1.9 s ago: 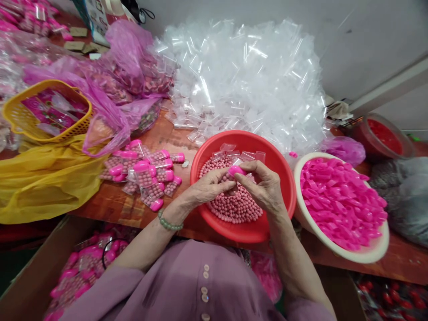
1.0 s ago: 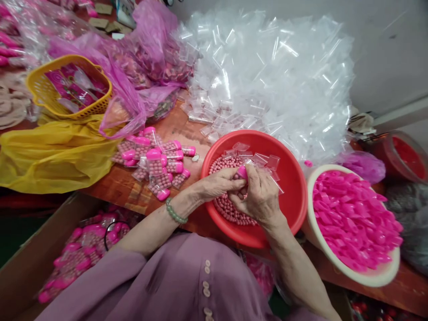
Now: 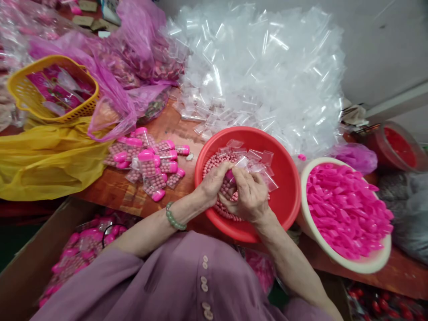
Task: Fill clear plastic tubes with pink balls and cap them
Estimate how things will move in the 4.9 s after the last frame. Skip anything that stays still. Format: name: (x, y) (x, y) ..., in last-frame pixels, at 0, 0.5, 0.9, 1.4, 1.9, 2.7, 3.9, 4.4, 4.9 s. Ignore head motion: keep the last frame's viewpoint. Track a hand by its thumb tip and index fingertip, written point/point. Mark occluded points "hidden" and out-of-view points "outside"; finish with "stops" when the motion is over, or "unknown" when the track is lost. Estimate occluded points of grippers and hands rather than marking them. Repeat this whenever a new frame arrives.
clear tube of pink balls: (228, 187) (156, 157) (144, 162) stops
clear tube of pink balls: hidden (241, 167) (237, 170) (231, 173) (224, 178) (236, 182) (237, 174) (235, 173) (234, 178)
left hand: (234, 161)/(235, 176) (167, 147)/(161, 155) (217, 177)/(219, 173) (224, 182)/(227, 176) (220, 179)/(227, 162) (239, 190)/(239, 185) (247, 183)/(242, 177) (248, 182)/(240, 178) (243, 188)/(239, 187)
right hand: (223, 190)/(233, 165) (241, 168)/(240, 163) (228, 155)/(224, 155) (221, 169)/(218, 173) (219, 190)/(217, 182) (239, 194)/(237, 180) (242, 180)/(242, 178) (261, 166)/(263, 155) (252, 174)/(245, 163)

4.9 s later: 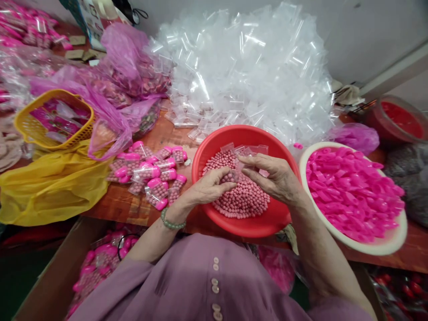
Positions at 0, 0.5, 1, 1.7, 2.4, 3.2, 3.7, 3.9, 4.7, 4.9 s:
pink plastic cap: hidden hidden hidden (372, 167) (243, 172) (249, 178) (241, 183) (243, 191) (249, 168) (236, 167)
left hand: (239, 185)/(235, 184) (239, 184)/(237, 174) (235, 180)/(239, 166) (230, 189)/(243, 164) (242, 186)/(239, 166) (243, 187)/(238, 167) (246, 188)/(236, 173) (245, 192)/(236, 177) (242, 191)/(244, 179) (243, 188)/(242, 182)
right hand: (245, 170)/(237, 160) (263, 172)/(260, 164) (315, 193)/(314, 190) (356, 179)/(366, 167) (241, 176)/(241, 162) (254, 169)/(266, 165) (241, 186)/(239, 180) (239, 198)/(235, 183) (247, 175)/(251, 161) (239, 174)/(237, 163)

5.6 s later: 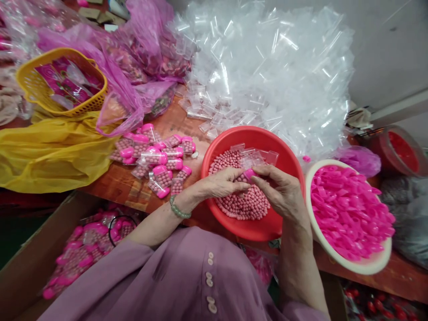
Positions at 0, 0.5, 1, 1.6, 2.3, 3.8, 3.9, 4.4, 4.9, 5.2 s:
clear tube of pink balls: (241, 179) (242, 180) (242, 180) (246, 182) (248, 187) hidden hidden hidden hidden hidden
clear tube of pink balls: hidden hidden hidden hidden hidden (241, 151) (231, 159) (230, 185) (241, 185) (241, 176)
left hand: (254, 187)/(248, 189) (255, 188)/(247, 189) (260, 177)/(244, 181) (261, 177)/(251, 183) (266, 165)/(258, 177) (228, 139)/(234, 137) (228, 139)/(234, 137) (238, 149)/(244, 151) (239, 185)/(246, 183) (247, 181)/(254, 174)
right hand: (252, 179)/(250, 173) (252, 179)/(254, 171) (228, 189)/(245, 160) (236, 187)/(251, 159) (239, 187)/(252, 165) (237, 157)/(237, 152) (230, 162)/(229, 158) (224, 196)/(229, 194) (235, 178)/(237, 183) (238, 186)/(235, 187)

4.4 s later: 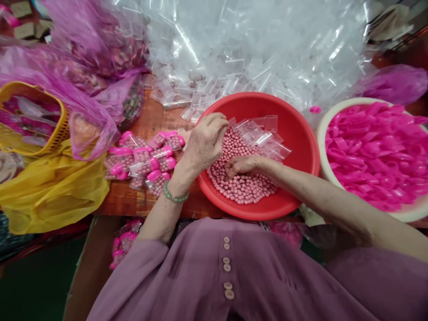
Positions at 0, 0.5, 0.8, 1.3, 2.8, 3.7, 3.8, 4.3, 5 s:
clear tube of pink balls: (229, 169) (237, 168) (234, 158) (229, 145) (238, 147) (230, 151) (230, 148) (230, 152) (240, 160)
pink plastic cap: hidden hidden hidden hidden (315, 144) (263, 140) (262, 135) (250, 160) (274, 135)
left hand: (222, 129)/(230, 128) (233, 168)/(242, 164) (239, 163)/(245, 153) (234, 153)/(236, 145) (247, 151)/(243, 145) (245, 163)/(243, 151) (245, 160)/(241, 148) (247, 160)/(239, 148) (253, 170)/(255, 162)
right hand: (226, 181)/(231, 178) (230, 161)/(234, 166) (236, 169)/(234, 170) (251, 161)/(254, 153) (315, 141)/(320, 120) (257, 137)/(262, 129) (262, 131)/(266, 120) (248, 167)/(238, 147) (267, 138)/(278, 130)

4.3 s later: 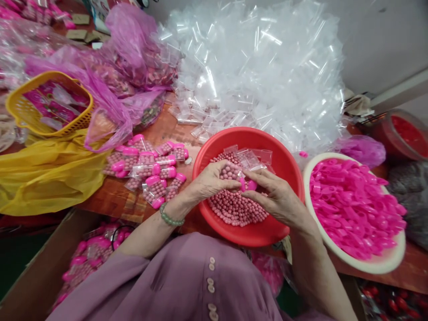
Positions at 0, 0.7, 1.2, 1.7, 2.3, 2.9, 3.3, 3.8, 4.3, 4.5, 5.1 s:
clear tube of pink balls: (231, 174) (239, 183) (242, 188) (237, 191) (238, 187) (237, 190) (235, 186) stops
pink plastic cap: (247, 185) (270, 169) (258, 177) (250, 185) (257, 186) (256, 188) (253, 175) (241, 171) (238, 169) (239, 169) (236, 173)
left hand: (245, 185)/(239, 173) (250, 194)/(251, 187) (254, 201)/(246, 196) (252, 201)/(245, 195) (246, 195)/(241, 196) (244, 203)/(243, 196) (237, 163)/(244, 186) (238, 166)/(241, 183) (237, 164)/(239, 181) (234, 165)/(240, 175) (232, 154)/(250, 177)
right hand: (244, 191)/(238, 171) (264, 169)/(273, 165) (256, 178)/(257, 169) (248, 188)/(248, 180) (252, 189)/(249, 182) (252, 192)/(250, 185) (250, 175)/(252, 168) (240, 170)/(241, 166) (238, 173)/(239, 165) (218, 192)/(236, 162) (227, 186)/(234, 166)

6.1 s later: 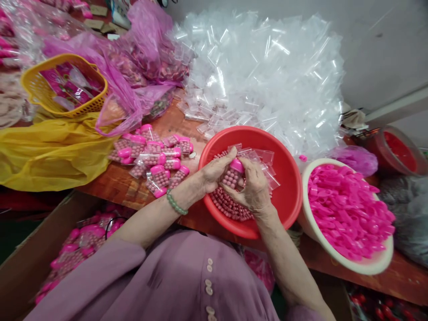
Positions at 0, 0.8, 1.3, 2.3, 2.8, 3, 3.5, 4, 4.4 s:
clear tube of pink balls: hidden (244, 174) (245, 171) (232, 190) (236, 199) (239, 190) (242, 181) (241, 176) (238, 174)
left hand: (237, 148)/(250, 168) (204, 153)/(198, 167) (209, 161)/(209, 153) (228, 175)/(224, 178) (235, 209)/(240, 190) (241, 192)/(243, 187) (246, 190)/(246, 183) (250, 184)/(247, 178) (251, 186)/(245, 176)
right hand: (226, 182)/(235, 159) (239, 183)/(245, 161) (244, 175)/(246, 170) (233, 196)/(233, 198) (228, 194)/(229, 198) (232, 186)/(233, 189) (254, 171)/(249, 170) (263, 186)/(264, 180) (266, 172)/(266, 171)

